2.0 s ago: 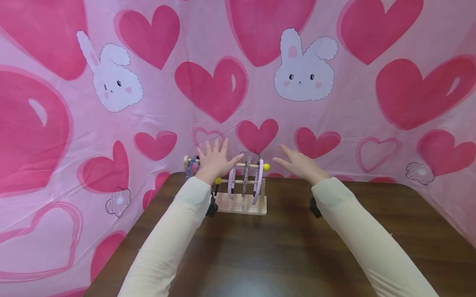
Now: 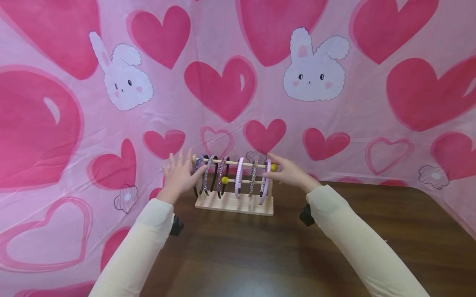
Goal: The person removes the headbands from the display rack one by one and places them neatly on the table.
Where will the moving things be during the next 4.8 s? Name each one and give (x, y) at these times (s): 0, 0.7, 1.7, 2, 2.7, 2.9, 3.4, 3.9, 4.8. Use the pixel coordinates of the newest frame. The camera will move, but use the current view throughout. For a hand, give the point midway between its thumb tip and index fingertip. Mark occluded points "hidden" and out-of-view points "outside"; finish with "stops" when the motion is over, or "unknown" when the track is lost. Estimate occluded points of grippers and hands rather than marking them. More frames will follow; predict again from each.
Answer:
light pink headband: (266, 181) (266, 181) (266, 181) (266, 181) (266, 181) (267, 180) (269, 175) (272, 168) (285, 158)
right hand: (264, 163) (264, 164) (265, 165) (264, 166) (264, 166) (264, 165) (268, 159) (272, 151) (290, 141)

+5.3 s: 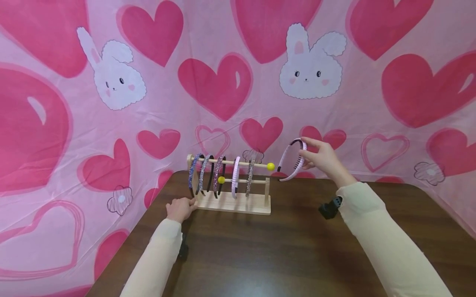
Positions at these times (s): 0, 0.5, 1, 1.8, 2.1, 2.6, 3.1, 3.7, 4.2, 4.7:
light pink headband: (293, 160) (297, 166) (300, 172) (304, 186) (303, 188) (303, 194) (299, 194) (299, 194) stops
right hand: (301, 144) (307, 153) (311, 164) (316, 181) (315, 187) (316, 199) (308, 204) (301, 204) (297, 207) (296, 205)

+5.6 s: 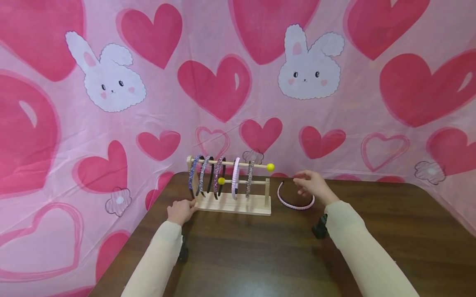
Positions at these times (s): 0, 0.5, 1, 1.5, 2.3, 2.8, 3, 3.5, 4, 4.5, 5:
black headband with silver rhinestones: (249, 178) (249, 178) (249, 178) (249, 178) (249, 178) (250, 178) (250, 177) (251, 174) (256, 168) (264, 162) (273, 157)
right hand: (296, 179) (287, 163) (276, 158) (264, 159) (251, 164) (245, 167) (245, 167) (250, 162) (257, 155) (267, 148) (278, 145)

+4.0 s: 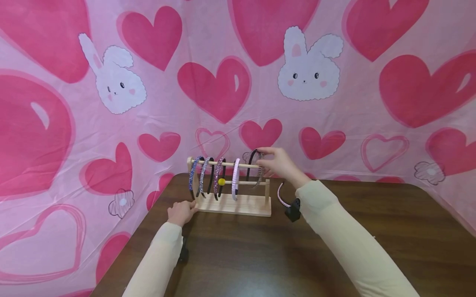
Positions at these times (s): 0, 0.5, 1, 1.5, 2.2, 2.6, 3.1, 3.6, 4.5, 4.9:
black headband with silver rhinestones: (256, 169) (264, 162) (273, 158) (286, 159) (309, 164) (320, 170) (332, 178) (339, 187) (341, 196) (339, 198)
right hand: (257, 156) (267, 149) (278, 145) (293, 144) (320, 151) (333, 158) (346, 169) (356, 180) (353, 204) (349, 210)

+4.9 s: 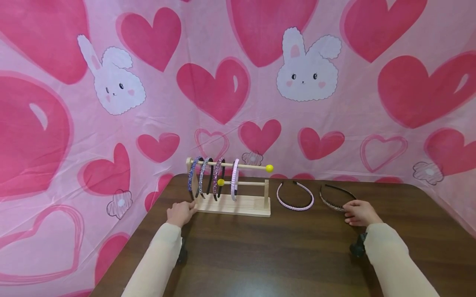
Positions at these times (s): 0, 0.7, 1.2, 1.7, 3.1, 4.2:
right hand: (348, 210) (339, 212) (338, 202) (328, 177) (268, 152) (240, 165)

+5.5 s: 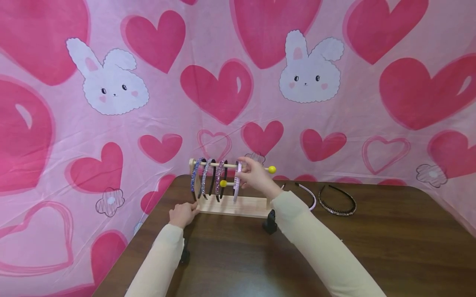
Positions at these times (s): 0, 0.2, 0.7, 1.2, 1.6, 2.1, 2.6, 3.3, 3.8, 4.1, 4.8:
light pink headband: (237, 180) (240, 177) (244, 171) (251, 166) (259, 162) (271, 158) (285, 156) (313, 156) (337, 159) (352, 163) (372, 179)
right hand: (236, 167) (238, 164) (244, 157) (252, 153) (261, 149) (275, 145) (292, 142) (323, 142) (351, 147) (366, 149) (387, 167)

